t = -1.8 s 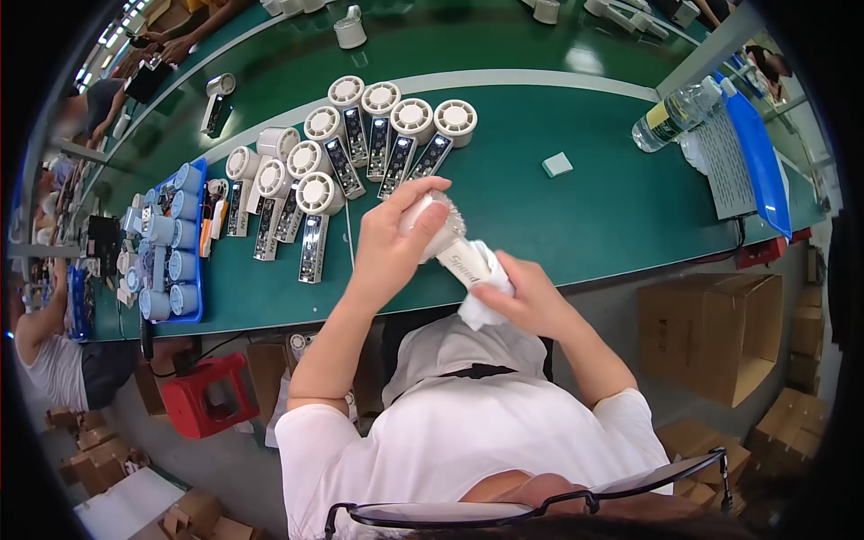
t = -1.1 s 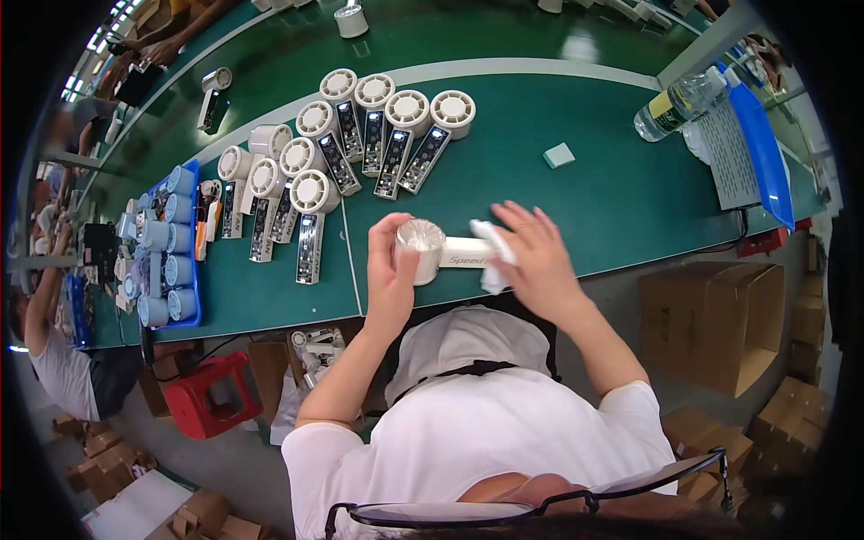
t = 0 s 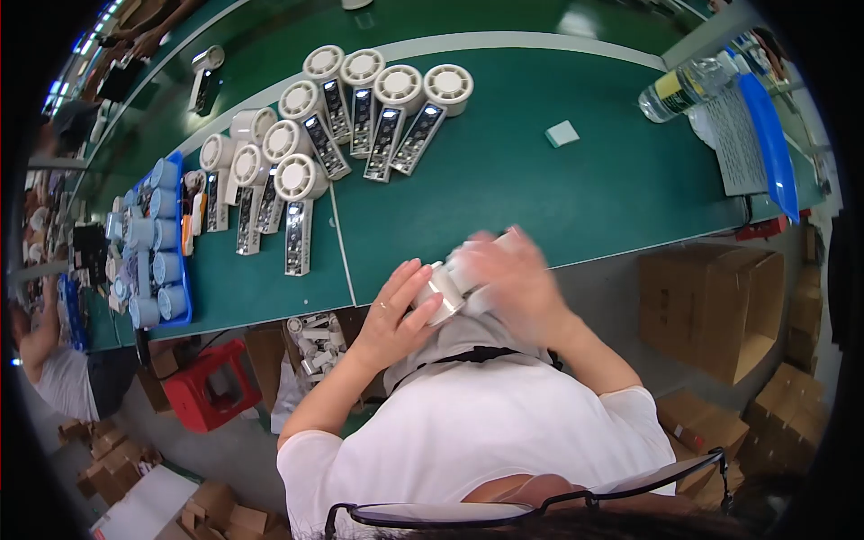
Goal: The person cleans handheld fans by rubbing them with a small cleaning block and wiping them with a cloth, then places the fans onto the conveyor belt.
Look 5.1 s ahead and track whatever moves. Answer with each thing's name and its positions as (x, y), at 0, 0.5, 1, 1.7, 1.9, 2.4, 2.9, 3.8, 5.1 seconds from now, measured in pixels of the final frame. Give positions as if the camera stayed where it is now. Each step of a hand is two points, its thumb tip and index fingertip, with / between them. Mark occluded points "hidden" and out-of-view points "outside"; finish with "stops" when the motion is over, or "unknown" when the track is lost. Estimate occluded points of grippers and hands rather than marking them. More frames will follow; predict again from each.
white handheld fan: (459, 279) (438, 240) (414, 202) outside stops
white handheld fan: (205, 78) (205, 78) (205, 78) (205, 78) (223, 58) outside (459, 105) (511, 244) (487, 202)
white cloth: (475, 270) (558, 216) (583, 209) (579, 207) (577, 206) (574, 205) (605, 191) (535, 209) (510, 212)
left hand: (442, 318)/(439, 298) (424, 267)/(395, 219) (342, 206)/(355, 167) (274, 8)/outside (232, 71)/(206, 81) (307, 11)/(299, 14) (456, 136)/(458, 138) (505, 291)/(511, 263) (481, 224)/(467, 211)
right hand: (493, 288)/(473, 262) (579, 211)/(568, 184) (603, 206)/(597, 179) (594, 207)/(594, 183) (594, 204)/(594, 181) (595, 203)/(592, 179) (633, 192)/(628, 159) (515, 157)/(499, 189) (510, 210)/(503, 189)

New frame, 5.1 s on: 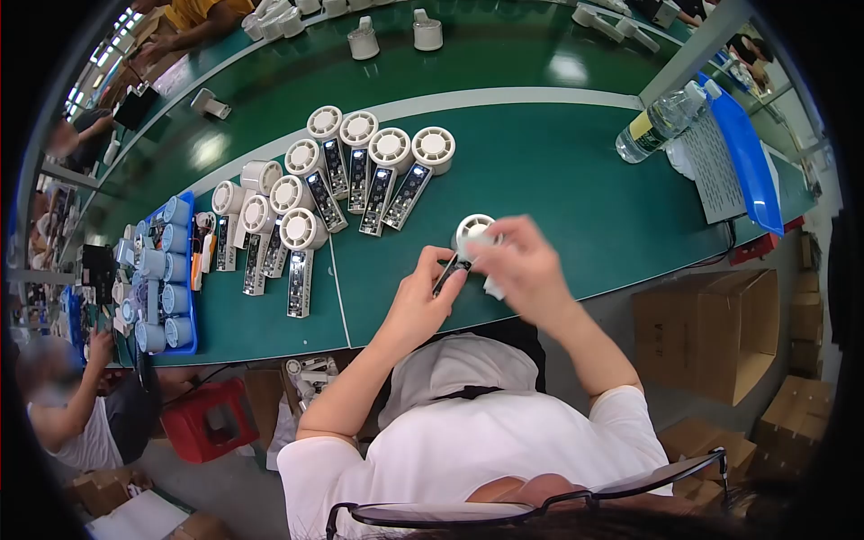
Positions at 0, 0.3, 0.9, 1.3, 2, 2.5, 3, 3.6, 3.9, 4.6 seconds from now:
white handheld fan: (466, 254) (463, 253) (461, 252) (434, 250) (435, 284) (433, 278) (420, 273) (427, 268) (458, 260) (485, 289)
white cloth: (486, 262) (478, 256) (522, 229) (515, 220) (457, 305) (457, 299) (464, 316) (491, 264) (503, 243) (505, 238)
left hand: (462, 274)/(450, 262) (463, 273)/(451, 263) (461, 283)/(446, 262) (430, 267)/(434, 256) (448, 303)/(433, 250) (438, 294)/(417, 244) (410, 270)/(405, 231) (403, 255)/(395, 231) (456, 311)/(453, 283) (473, 327)/(496, 321)
right hand: (486, 260)/(479, 242) (474, 250)/(470, 233) (532, 204)/(523, 187) (512, 189)/(487, 180) (441, 312)/(448, 272) (457, 304)/(472, 265) (452, 322)/(459, 288) (497, 238)/(467, 253) (520, 227)/(476, 216) (513, 227)/(482, 228)

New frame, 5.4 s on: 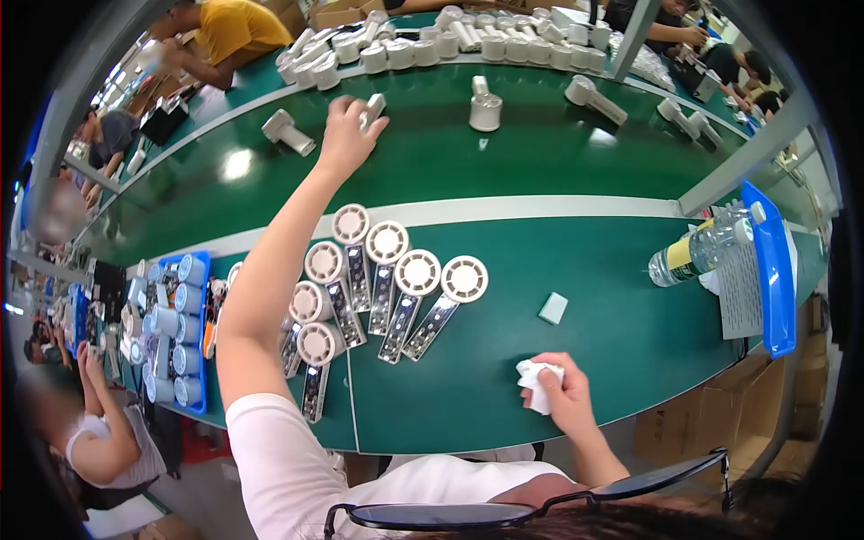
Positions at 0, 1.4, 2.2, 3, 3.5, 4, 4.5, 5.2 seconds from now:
white handheld fan: (363, 116) (418, 117) stops
white handheld fan: (286, 131) (286, 131) (311, 123) (392, 265) (507, 445) (493, 400) (493, 416) (476, 412)
white cloth: (539, 382) (530, 439) (534, 377) (543, 378) (543, 420) (525, 393) (520, 409) (491, 418)
left hand: (381, 122)/(369, 109) outside (331, 129)/(307, 130) (384, 290)/(404, 262) (491, 459)/(497, 428) (494, 427)/(485, 403) (503, 426)/(488, 395) (488, 419)/(455, 371)
right hand: (541, 370)/(532, 359) (531, 431)/(524, 404) (566, 337)/(509, 340) (577, 350)/(524, 340) (515, 386)/(496, 400) (537, 350)/(497, 351) (555, 374)/(503, 358) (469, 430)/(513, 373)

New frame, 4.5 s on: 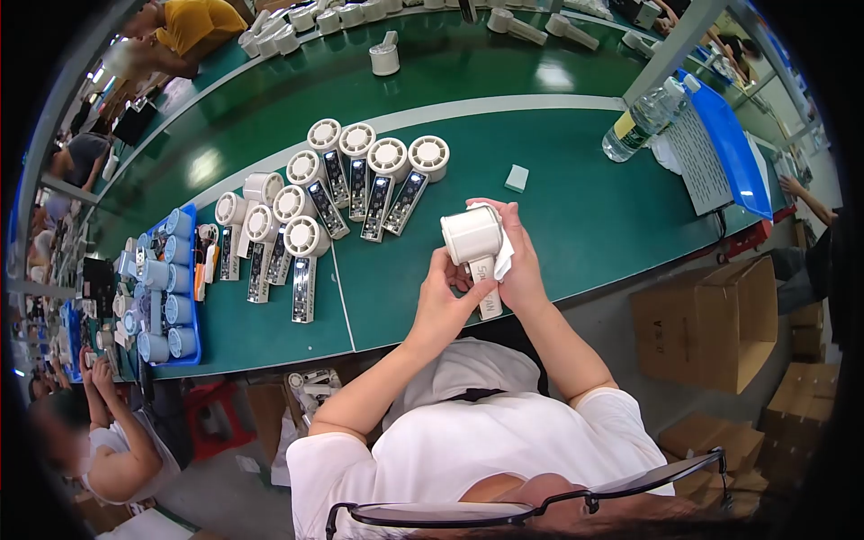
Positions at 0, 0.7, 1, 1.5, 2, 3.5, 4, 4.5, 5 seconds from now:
white handheld fan: (477, 252) (470, 254) (457, 263) (435, 258) (417, 286) (442, 294) (411, 294) (391, 291) (321, 56)
white cloth: (502, 250) (477, 269) (530, 207) (469, 287) (443, 304) (457, 290) (453, 272) (440, 290) (450, 222)
left hand: (491, 281)/(470, 254) (475, 277)/(433, 232) (464, 282)/(423, 243) (449, 272)/(420, 244) (442, 288)/(435, 254) (441, 340)/(441, 320) (432, 327)/(403, 276) (412, 296)/(394, 240) (320, 52)/(302, 58)
right hand: (525, 202)/(474, 204) (457, 281)/(488, 220) (553, 195)/(549, 181) (479, 269)/(465, 245) (426, 317)/(431, 286) (495, 300)/(475, 283) (479, 306)/(447, 281) (440, 306)/(418, 274) (463, 220)/(450, 210)

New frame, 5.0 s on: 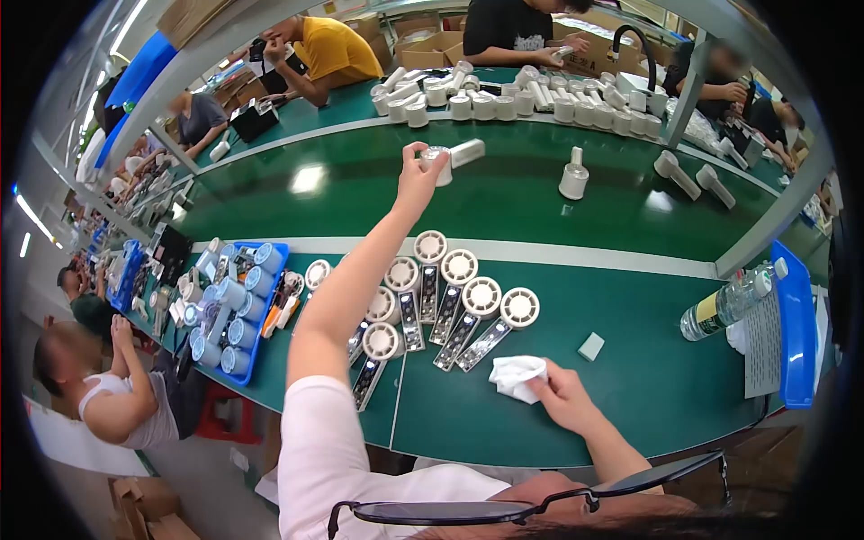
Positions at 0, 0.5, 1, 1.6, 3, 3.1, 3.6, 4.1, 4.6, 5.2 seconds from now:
white handheld fan: (447, 161) (464, 192) stops
white handheld fan: (505, 324) (505, 324) (533, 339) (528, 341) (516, 342) (515, 340) (517, 358) (524, 385) (476, 426) (469, 421)
white cloth: (517, 377) (545, 360) (574, 329) (579, 334) (550, 342) (536, 349) (541, 373) (527, 402) (528, 444) (487, 421)
left hand: (446, 154)/(429, 150) (484, 252)/(479, 240) (511, 366)/(505, 345) (515, 360)/(519, 331) (517, 372)/(512, 344) (515, 363)/(515, 341) (508, 379)/(505, 359) (516, 386)/(510, 336) (488, 393)/(490, 375) (469, 421)/(457, 388)
right hand: (528, 380)/(521, 365) (557, 368)/(542, 337) (584, 331)/(564, 316) (591, 336)/(573, 314) (566, 331)/(548, 312) (547, 339)/(527, 323) (533, 368)/(529, 349) (515, 393)/(512, 377) (502, 457)/(511, 437) (500, 434)/(485, 406)

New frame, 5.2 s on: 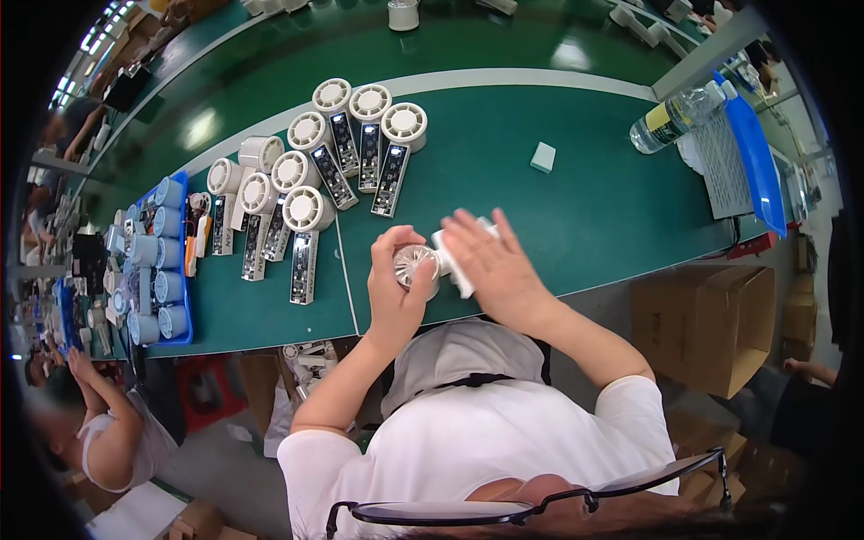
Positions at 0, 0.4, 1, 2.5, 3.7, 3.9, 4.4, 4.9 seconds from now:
white handheld fan: (435, 262) (455, 290) (462, 282) (360, 20) (378, 12) stops
white handheld fan: (398, 147) (398, 147) (398, 147) (398, 147) (465, 181) (452, 186) (463, 183) (460, 185)
white cloth: (455, 261) (471, 276) (519, 239) (508, 232) (488, 170) (456, 171) (570, 156) hidden
left hand: (434, 265)/(407, 229) (461, 339)/(436, 291) (445, 328)/(457, 325) (368, 17)/(345, 16) (452, 209)/(444, 176) (450, 208)/(444, 172) (453, 210)/(445, 176) (449, 214)/(439, 171)
right hand: (474, 274)/(447, 242) (474, 297)/(453, 268) (509, 251)/(507, 228) (517, 235)/(490, 223) (499, 190)/(491, 142) (459, 163)/(448, 136) (566, 142)/(569, 123) (533, 168)/(542, 136)

